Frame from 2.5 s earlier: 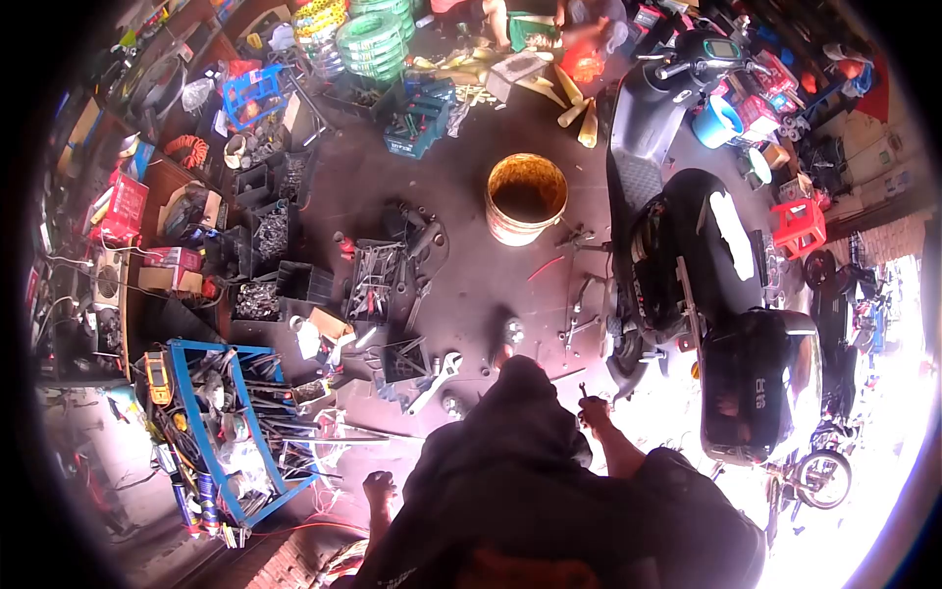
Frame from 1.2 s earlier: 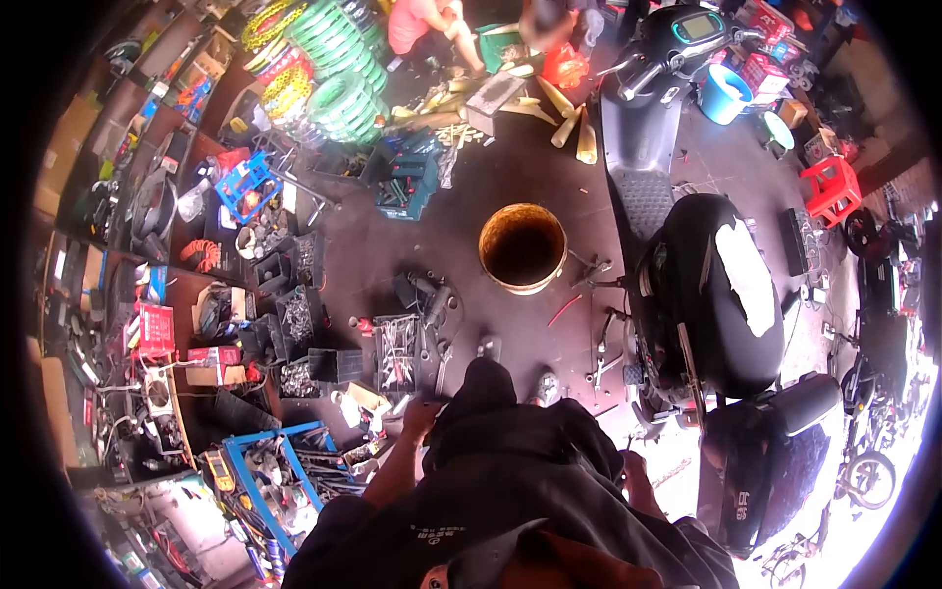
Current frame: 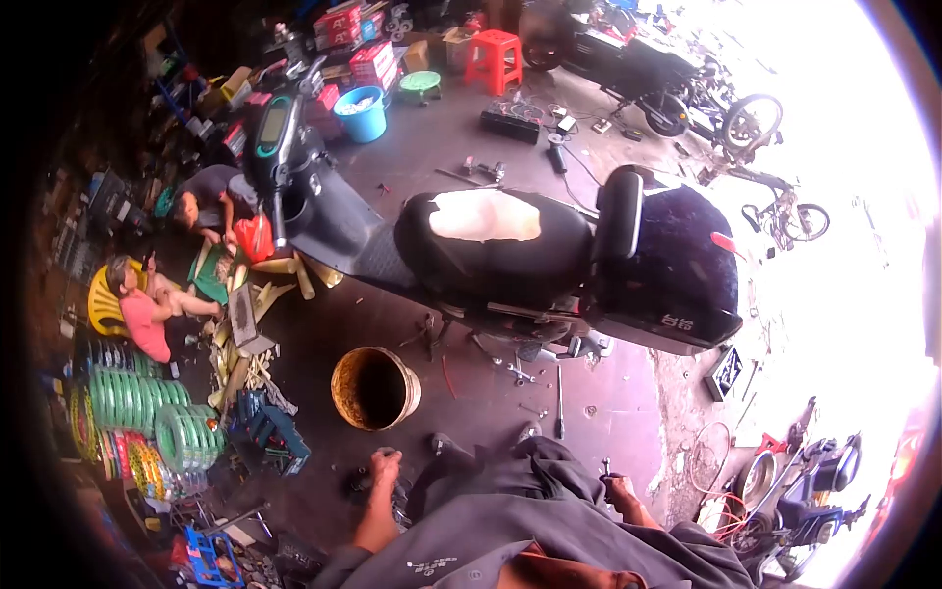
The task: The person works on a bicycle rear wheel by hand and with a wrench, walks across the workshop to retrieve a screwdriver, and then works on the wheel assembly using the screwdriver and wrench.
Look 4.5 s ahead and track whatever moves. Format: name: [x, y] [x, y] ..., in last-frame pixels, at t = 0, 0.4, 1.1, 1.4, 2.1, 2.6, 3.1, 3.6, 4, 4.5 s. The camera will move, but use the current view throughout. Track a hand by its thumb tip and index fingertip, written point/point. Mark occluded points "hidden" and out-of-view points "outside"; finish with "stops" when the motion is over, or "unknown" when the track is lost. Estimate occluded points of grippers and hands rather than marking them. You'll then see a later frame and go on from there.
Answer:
small silver wrench: [606, 470] [646, 456] [613, 530] [696, 504] [718, 494] [771, 415] [774, 423] [791, 371] [779, 338] [774, 296]
left hand: [400, 453]/[396, 451] [428, 442]/[424, 439] [519, 395]/[515, 392] [622, 399]/[616, 398] [701, 357]/[693, 356] [730, 293]/[724, 293] [726, 316]/[721, 316] [717, 310]/[707, 309] [703, 279]/[697, 280] [696, 263]/[691, 264]
right hand: [602, 490]/[600, 483] [641, 465]/[634, 463] [609, 530]/[604, 530] [693, 508]/[688, 506] [716, 496]/[711, 497] [771, 417]/[766, 417] [774, 424]/[770, 425] [791, 374]/[788, 374] [780, 340]/[776, 343] [774, 298]/[771, 301]

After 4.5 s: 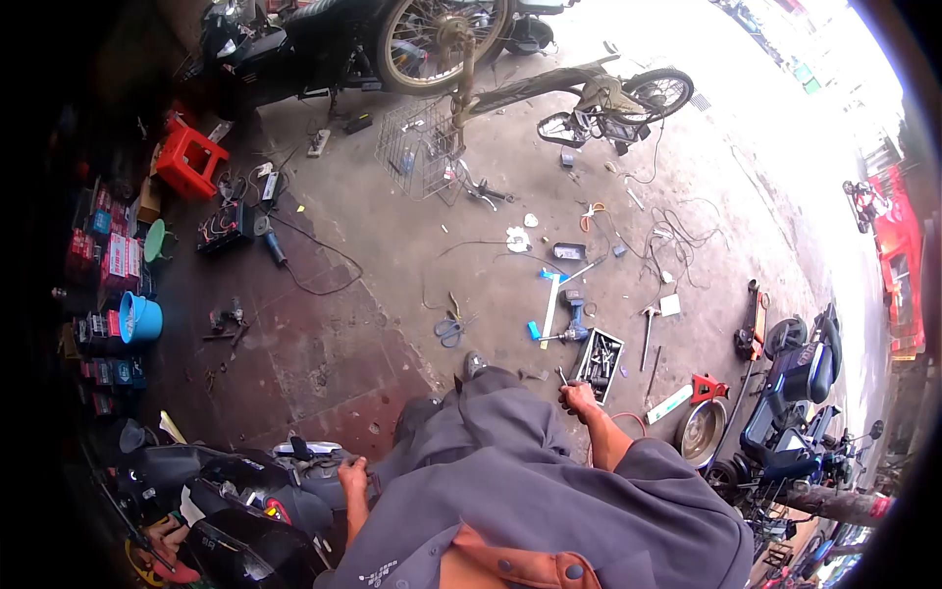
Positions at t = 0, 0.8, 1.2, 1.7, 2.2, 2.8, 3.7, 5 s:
small silver wrench: [564, 380] [569, 351] [583, 365] [657, 315] [673, 259] [766, 242] [745, 123] hidden
left hand: [362, 457]/[361, 457] [350, 376]/[347, 373] [394, 230]/[392, 230] [549, 166]/[542, 165] [659, 105]/[655, 105] [690, 68]/[682, 60] [674, 66]/[673, 64] unknown
right hand: [561, 389]/[560, 391] [565, 358]/[561, 361] [578, 368]/[573, 372] [651, 310]/[647, 315] [670, 255]/[665, 253] [764, 241]/[760, 242] [744, 124]/[743, 126] unknown

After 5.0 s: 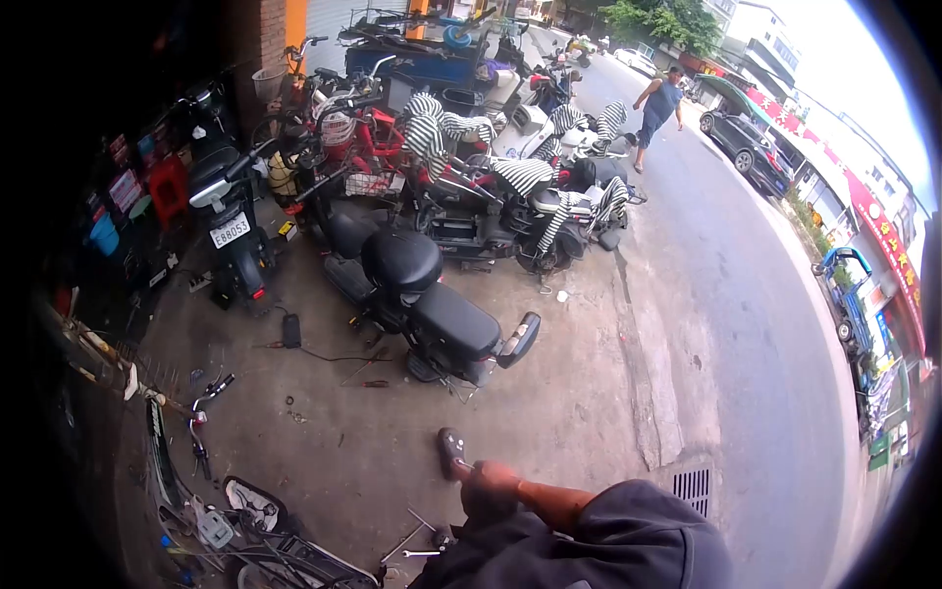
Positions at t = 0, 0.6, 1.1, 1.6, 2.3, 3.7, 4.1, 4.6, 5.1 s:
small silver wrench: hidden [385, 381] [372, 385] [369, 461] [308, 562] outside outside outside outside
screwdriver with red and black handle: [368, 384] [368, 384] [368, 384] [410, 493] [407, 534] [352, 513] [328, 489] [311, 500] [305, 504]

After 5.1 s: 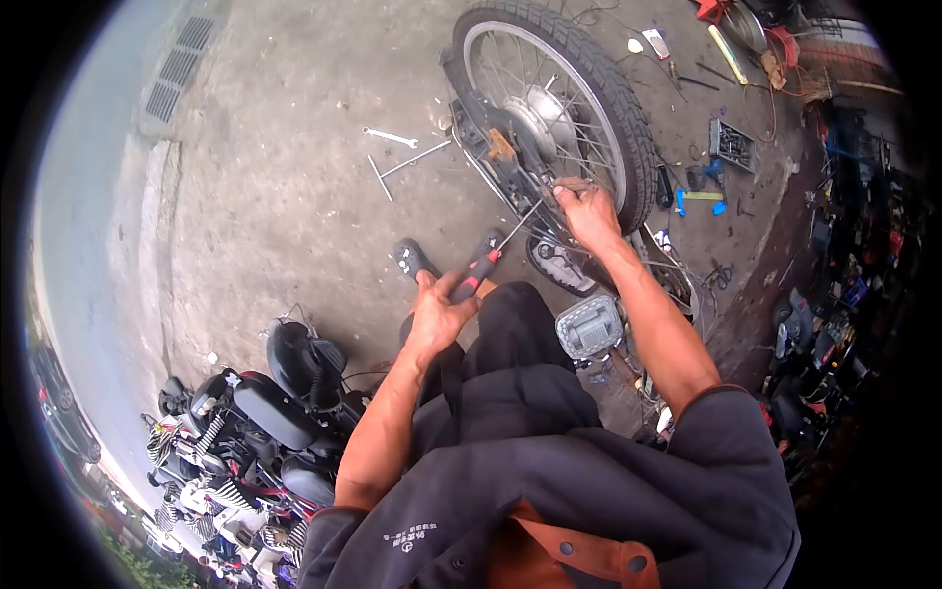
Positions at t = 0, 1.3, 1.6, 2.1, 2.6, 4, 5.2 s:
screwdriver with red and black handle: [496, 252] [500, 235] [489, 229] [486, 232] [492, 232] [497, 225] [487, 219]
left hand: [476, 304]/[465, 273] [461, 268]/[452, 259] [435, 262]/[435, 258] [422, 258]/[432, 261] [435, 270]/[438, 271] stops

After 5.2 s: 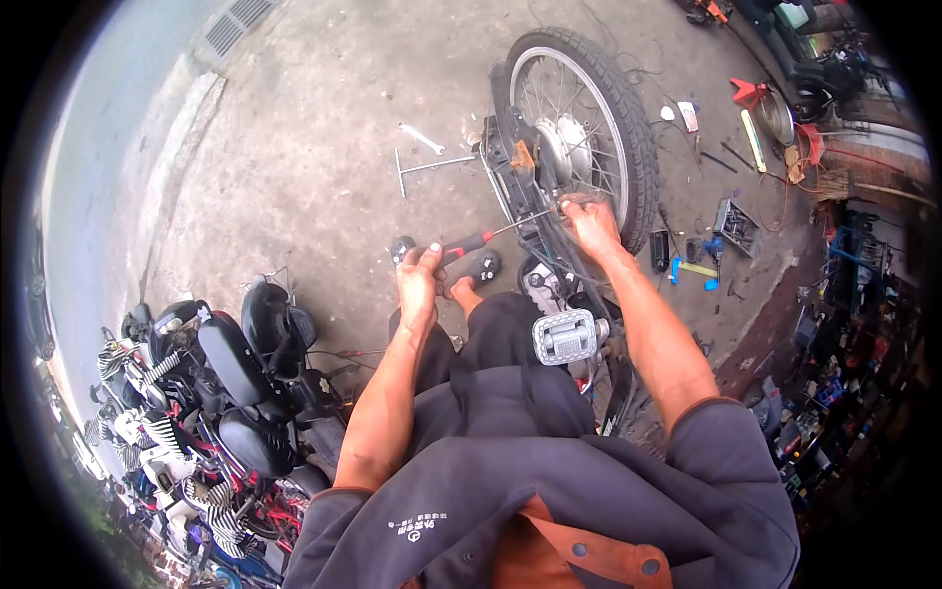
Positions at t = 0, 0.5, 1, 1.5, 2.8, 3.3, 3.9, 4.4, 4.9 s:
screwdriver with red and black handle: [490, 234] [491, 240] [489, 232] [484, 241] [476, 242] [467, 249] [470, 242] [471, 243] [469, 250]

